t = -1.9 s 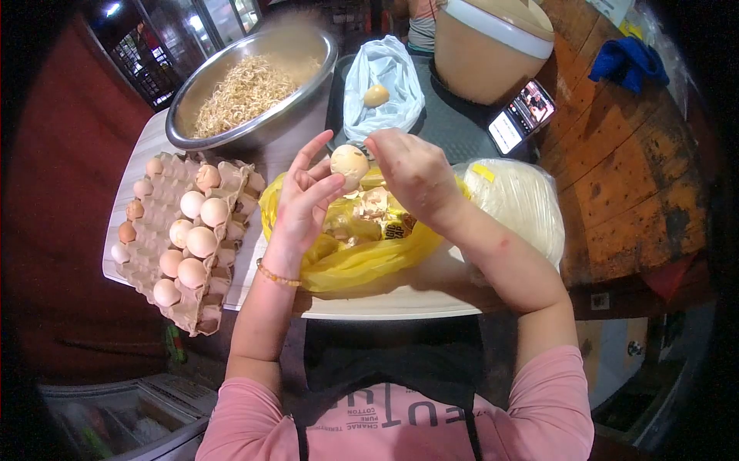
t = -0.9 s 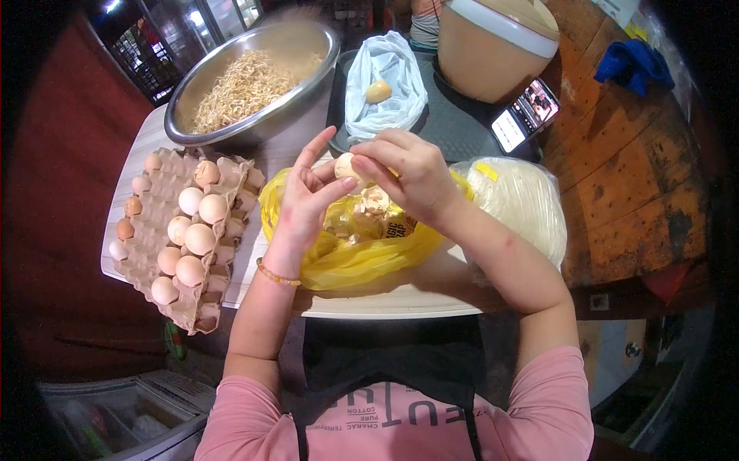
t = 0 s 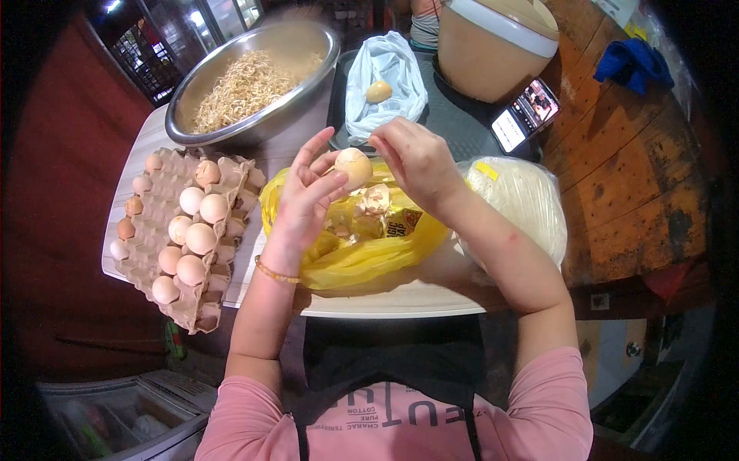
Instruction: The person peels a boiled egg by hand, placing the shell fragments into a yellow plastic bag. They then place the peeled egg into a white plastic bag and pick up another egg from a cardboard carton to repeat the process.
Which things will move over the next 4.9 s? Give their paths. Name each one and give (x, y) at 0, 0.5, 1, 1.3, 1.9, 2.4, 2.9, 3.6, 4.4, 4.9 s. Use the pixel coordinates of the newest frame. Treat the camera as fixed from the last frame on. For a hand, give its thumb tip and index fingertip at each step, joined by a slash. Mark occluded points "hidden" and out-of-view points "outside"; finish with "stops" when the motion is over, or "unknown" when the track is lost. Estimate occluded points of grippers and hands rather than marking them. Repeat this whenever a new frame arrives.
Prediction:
boiled egg: (352, 168) (356, 172) (359, 177) (363, 178) (310, 147) (333, 129) (380, 102) stops
boiled egg: (214, 207) (214, 207) (214, 207) (214, 207) (214, 207) (214, 207) (214, 207) (214, 205) (346, 174) (351, 162)
left hand: (344, 173)/(332, 129) (353, 176)/(332, 127) (354, 178)/(334, 134) (357, 182)/(334, 134) (291, 146)/(317, 123) (337, 132)/(330, 115) (371, 104)/(370, 90) (223, 209)/(199, 193) (331, 174)/(345, 150) (325, 154)/(356, 156)
right hand: (375, 141)/(381, 137) (360, 165)/(359, 150) (365, 171)/(364, 159) (371, 169)/(371, 161) (366, 160)/(367, 168) (368, 204)/(358, 195) (360, 216)/(356, 205) (363, 190)/(369, 185) (356, 210)/(330, 142) (350, 177)/(340, 129)

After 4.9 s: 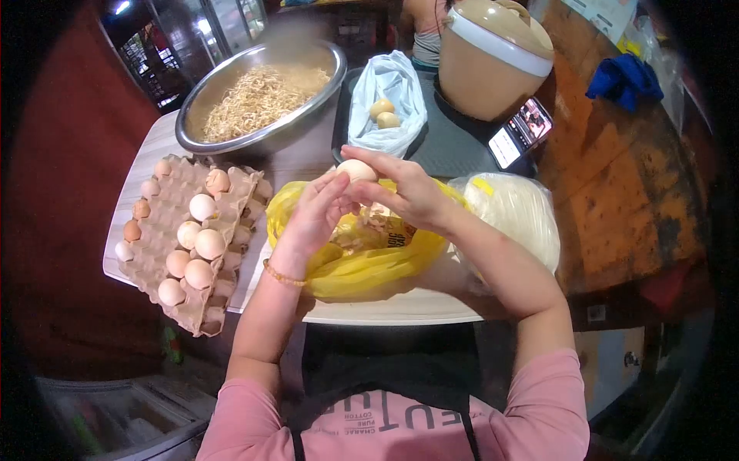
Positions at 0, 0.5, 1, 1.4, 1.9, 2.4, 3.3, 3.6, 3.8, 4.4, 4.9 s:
boiled egg: (357, 176) (358, 182) (344, 176) (347, 179) (349, 177) (345, 174) (346, 175) (341, 170) (336, 165) (326, 155) (368, 182)
left hand: (334, 168)/(361, 171) (341, 176)/(366, 178) (327, 170)/(352, 164) (334, 173)/(356, 164) (339, 171)/(355, 165) (336, 165)/(349, 161) (337, 168)/(352, 162) (327, 163)/(348, 158) (311, 156)/(332, 155) (300, 151)/(328, 152) (355, 183)/(362, 171)
right hand: (357, 190)/(348, 146) (361, 184)/(349, 152) (368, 171)/(354, 155) (368, 184)/(360, 170) (371, 179)/(370, 175) (366, 188)/(369, 179) (369, 182)/(369, 174) (369, 185)/(368, 178) (368, 186)/(367, 179) (360, 197)/(368, 189) (370, 163)/(373, 157)

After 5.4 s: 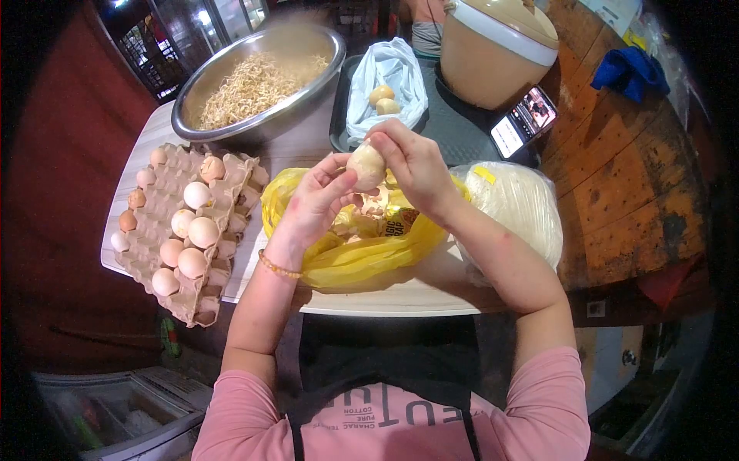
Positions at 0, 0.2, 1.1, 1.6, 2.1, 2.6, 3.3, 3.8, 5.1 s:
boiled egg: (366, 167) (368, 165) (356, 162) (357, 171) (337, 160) (364, 164) (357, 165) (357, 171) (334, 162)
left hand: (350, 168)/(362, 157) (348, 171)/(363, 157) (334, 153)/(356, 153) (347, 161)/(354, 153) (333, 153)/(348, 142) (363, 178)/(346, 131) (338, 154)/(364, 159) (341, 156)/(366, 159) (340, 178)/(335, 135)
right hand: (375, 135)/(375, 137) (382, 127)/(380, 132) (394, 116)/(385, 131) (394, 118)/(384, 133) (410, 106)/(400, 120) (362, 170)/(360, 140) (357, 166)/(356, 140) (360, 164)/(355, 145) (389, 127)/(384, 120)

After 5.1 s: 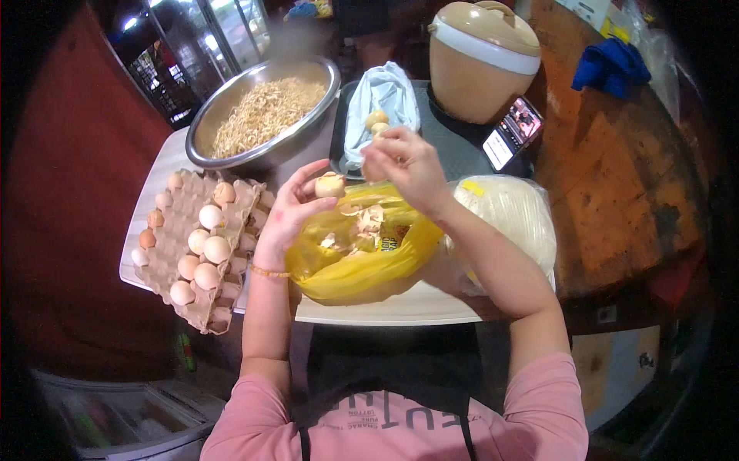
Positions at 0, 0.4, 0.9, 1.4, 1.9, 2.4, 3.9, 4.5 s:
boiled egg: (330, 186) (348, 126) (378, 115) stops
boiled egg: (216, 249) (216, 249) (216, 249) (215, 248) (214, 246) (316, 223) (343, 195) (342, 198)
left hand: (334, 199)/(330, 161) (360, 137)/(345, 98) (383, 107)/(375, 84) (219, 217)/(196, 210) (223, 250)/(199, 234) (321, 230)/(304, 209) (336, 183)/(354, 194) (338, 184)/(354, 184)
right hand: (372, 152)/(369, 146) (348, 211)/(341, 189) (359, 216)/(365, 206) (350, 219)/(350, 208) (351, 212)/(352, 205) (347, 227)/(327, 192) (344, 207)/(330, 163) (344, 206)/(326, 167)

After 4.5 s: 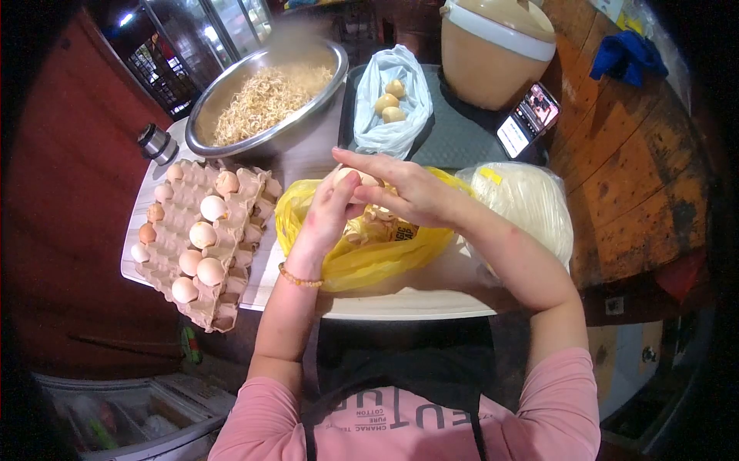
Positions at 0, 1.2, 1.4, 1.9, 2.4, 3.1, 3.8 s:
boiled egg: (356, 184) (353, 180) (354, 182) (355, 184) (343, 183) (348, 180) (342, 176)
left hand: (352, 169)/(368, 170) (347, 166)/(363, 175) (349, 168)/(365, 169) (330, 156)/(352, 170) (337, 157)/(355, 166) (327, 157)/(349, 167) (331, 157)/(346, 165)
right hand: (359, 193)/(339, 151) (354, 189)/(343, 147) (355, 188)/(346, 150) (349, 194)/(339, 151) (351, 188)/(337, 156) (363, 171)/(353, 157) (361, 182)/(359, 174)

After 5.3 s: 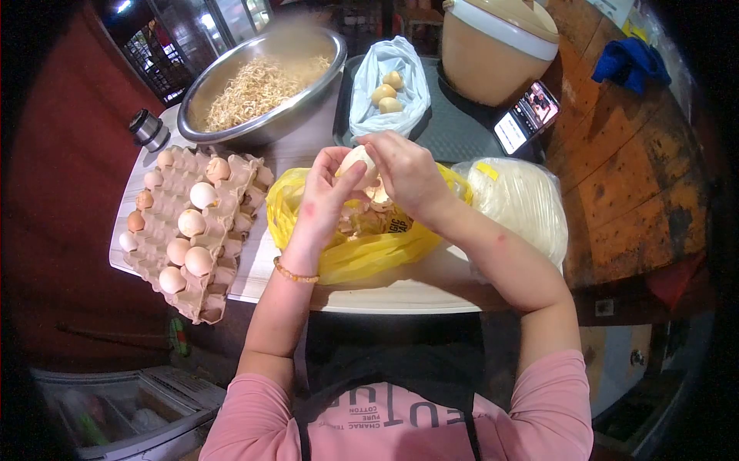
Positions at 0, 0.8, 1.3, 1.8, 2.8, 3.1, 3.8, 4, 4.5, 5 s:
boiled egg: (359, 167) (357, 159) (364, 162) (367, 161) (350, 160) (355, 159) (351, 154) (356, 157) (358, 153) (352, 151)
left hand: (355, 155)/(355, 149) (356, 159)/(348, 146) (369, 170)/(352, 147) (370, 172)/(355, 149) (373, 173)/(336, 145) (377, 173)/(341, 144) (363, 171)/(338, 136) (367, 178)/(347, 140) (368, 175)/(352, 138) (357, 163)/(343, 131)
right hand: (372, 149)/(366, 139) (372, 139)/(365, 135) (374, 142)/(374, 140) (385, 127)/(387, 133) (365, 153)/(367, 144) (374, 152)/(382, 152) (369, 149)/(365, 134) (367, 147)/(367, 136) (374, 143)/(381, 143) (388, 123)/(399, 127)

